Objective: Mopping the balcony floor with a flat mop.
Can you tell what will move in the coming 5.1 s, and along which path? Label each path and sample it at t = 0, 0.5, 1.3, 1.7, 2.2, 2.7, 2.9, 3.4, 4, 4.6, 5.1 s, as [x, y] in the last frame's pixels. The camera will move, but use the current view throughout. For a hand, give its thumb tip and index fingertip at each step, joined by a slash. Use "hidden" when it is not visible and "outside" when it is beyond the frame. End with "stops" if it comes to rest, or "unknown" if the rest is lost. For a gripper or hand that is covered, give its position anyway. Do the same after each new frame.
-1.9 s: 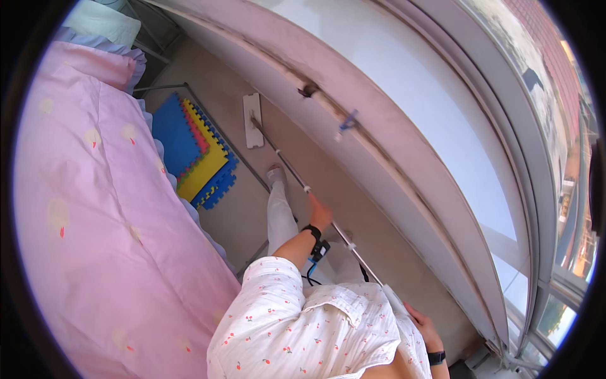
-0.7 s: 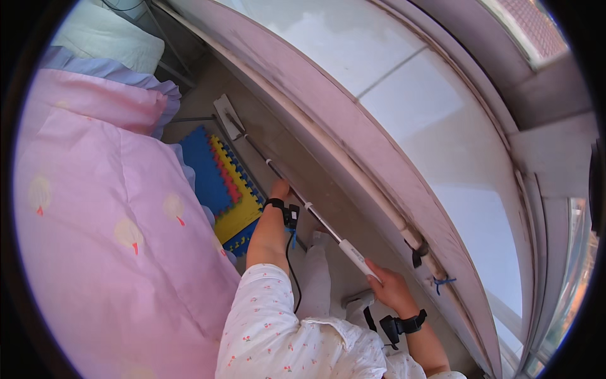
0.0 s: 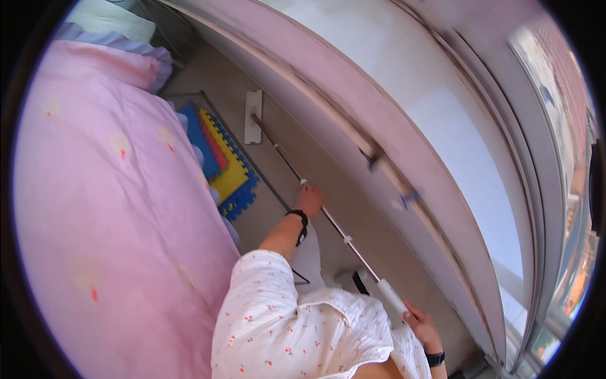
white flat mop with metal pole: [324, 210] [396, 300] [383, 312] [407, 348] [374, 300] [329, 259] [343, 278] [397, 342] [383, 318] [395, 356] outside
left hand: [319, 207]/[324, 204] [385, 293]/[390, 291] [370, 300]/[372, 299] [397, 338]/[399, 337] [360, 287]/[364, 284] [308, 242]/[308, 232] [324, 264]/[325, 254] [395, 350]/[398, 349] [350, 277]/[361, 272] [377, 327]/[381, 326] [386, 356]/[389, 354]
right hand: [407, 319]/[406, 308] [447, 378]/[446, 371] outside/[429, 376] outside [443, 367]/[445, 357] [395, 332]/[395, 320] [404, 350]/[405, 339] outside outside outside outside

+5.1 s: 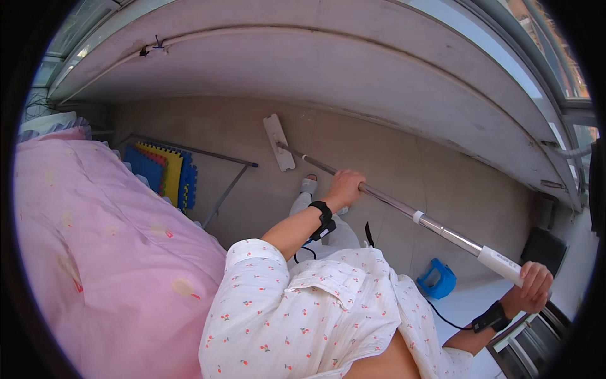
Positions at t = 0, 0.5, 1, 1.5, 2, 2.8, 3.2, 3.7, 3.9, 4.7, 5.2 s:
white flat mop with metal pole: [369, 190] [375, 161] [316, 136] [283, 132] [416, 198] [363, 223] [340, 223] [358, 231] [360, 247] [236, 226] [291, 227]
left hand: [359, 188]/[362, 185] [373, 159]/[372, 158] [320, 143]/[320, 139] [279, 141]/[278, 139] [393, 186]/[397, 181] [330, 214]/[329, 211] [317, 216]/[316, 212] [357, 227]/[358, 225] [351, 243]/[354, 242] [225, 224]/[222, 221] [278, 224]/[278, 221]
right hand: [543, 294]/[535, 298] [561, 297]/[560, 288] [555, 234]/[550, 222] [440, 179]/[446, 182] [536, 285]/[533, 284] [486, 257]/[486, 257] [452, 263]/[453, 263] [488, 293]/[483, 300] unknown

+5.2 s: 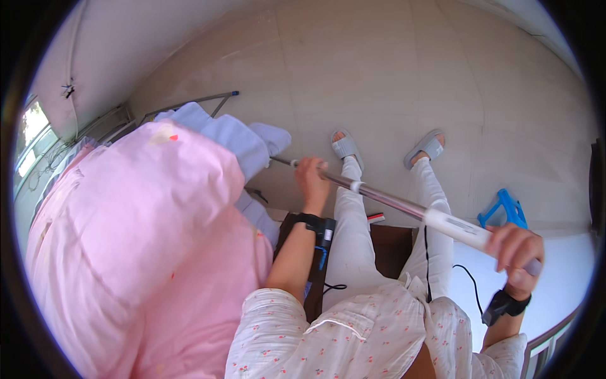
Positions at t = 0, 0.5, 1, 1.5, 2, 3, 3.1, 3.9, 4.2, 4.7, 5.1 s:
white flat mop with metal pole: [331, 177] [500, 214] [325, 226] [475, 182] hidden hidden hidden hidden hidden hidden [223, 299]
left hand: [322, 167]/[320, 163] [479, 191]/[482, 190] [323, 195]/[320, 189] [425, 142]/[424, 138] [544, 113]/[547, 107] outside outside unknown

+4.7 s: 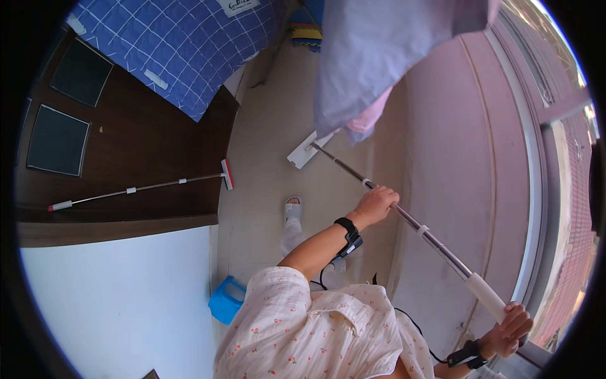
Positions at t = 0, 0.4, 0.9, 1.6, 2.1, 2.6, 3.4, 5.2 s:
white flat mop with metal pole: [399, 208] [317, 83] [292, 59] [316, 36] [321, 41] [315, 37] [307, 62] [309, 149]
left hand: [392, 205]/[392, 204] [322, 88]/[322, 82] [299, 74]/[301, 69] [335, 62]/[330, 59] [338, 66]/[331, 65] [328, 63]/[323, 62] [327, 89]/[320, 88] [305, 158]/[304, 157]
right hand: [516, 346]/[512, 337] [359, 107]/[371, 118] [302, 71]/[310, 69] [331, 12]/[353, 23] [371, 0]/[381, 5] [360, 4]/[366, 10] [396, 14]/[405, 16] unknown

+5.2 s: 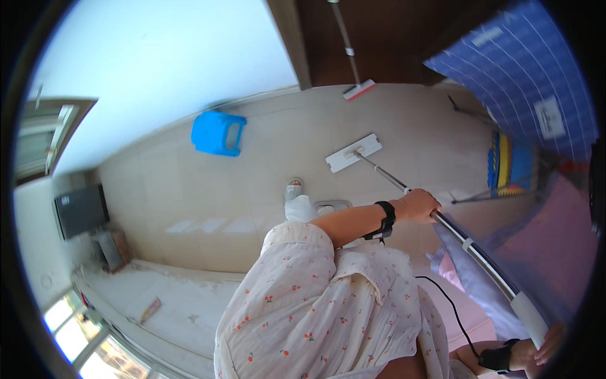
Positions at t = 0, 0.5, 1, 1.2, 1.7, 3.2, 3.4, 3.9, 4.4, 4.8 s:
white flat mop with metal pole: [440, 218] [362, 157] [243, 138] [200, 159] [132, 220] [270, 207] [229, 266] [261, 208] [299, 175] [247, 295]
small blue plastic stool: [218, 134] [218, 134] [193, 170] [184, 181] [173, 234] [202, 284] stops
left hand: [429, 217]/[429, 214] [352, 167]/[348, 162] [282, 124]/[274, 130] [248, 129]/[243, 132] [173, 197]/[170, 199] [297, 191]/[296, 188] [266, 237]/[263, 234] [292, 185]/[293, 182] [316, 162]/[314, 160] [275, 270]/[271, 269]

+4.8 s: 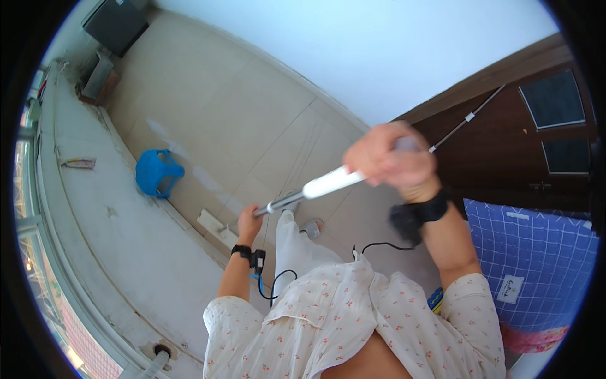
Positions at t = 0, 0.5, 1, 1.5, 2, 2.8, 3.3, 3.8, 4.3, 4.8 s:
white flat mop with metal pole: [266, 209] [358, 152] [420, 222] [434, 225] [308, 145] [440, 283] [432, 255] [430, 280] [341, 177] [428, 273]
left hand: [264, 211]/[262, 207] [338, 155]/[338, 154] [398, 222]/[400, 222] [416, 229]/[417, 226] [287, 159]/[289, 157] [419, 276]/[422, 276] [410, 248]/[412, 248] [412, 278]/[413, 277] [316, 178]/[318, 176] [407, 266]/[411, 266]
right hand: [405, 158]/[409, 165] [520, 195]/[512, 204] [506, 322]/[497, 327] [538, 323]/[532, 326] [450, 172]/[446, 180] [503, 369]/[498, 372] [480, 354]/[473, 356] [503, 376]/[499, 378] [463, 238]/[459, 244] [499, 358]/[496, 357]

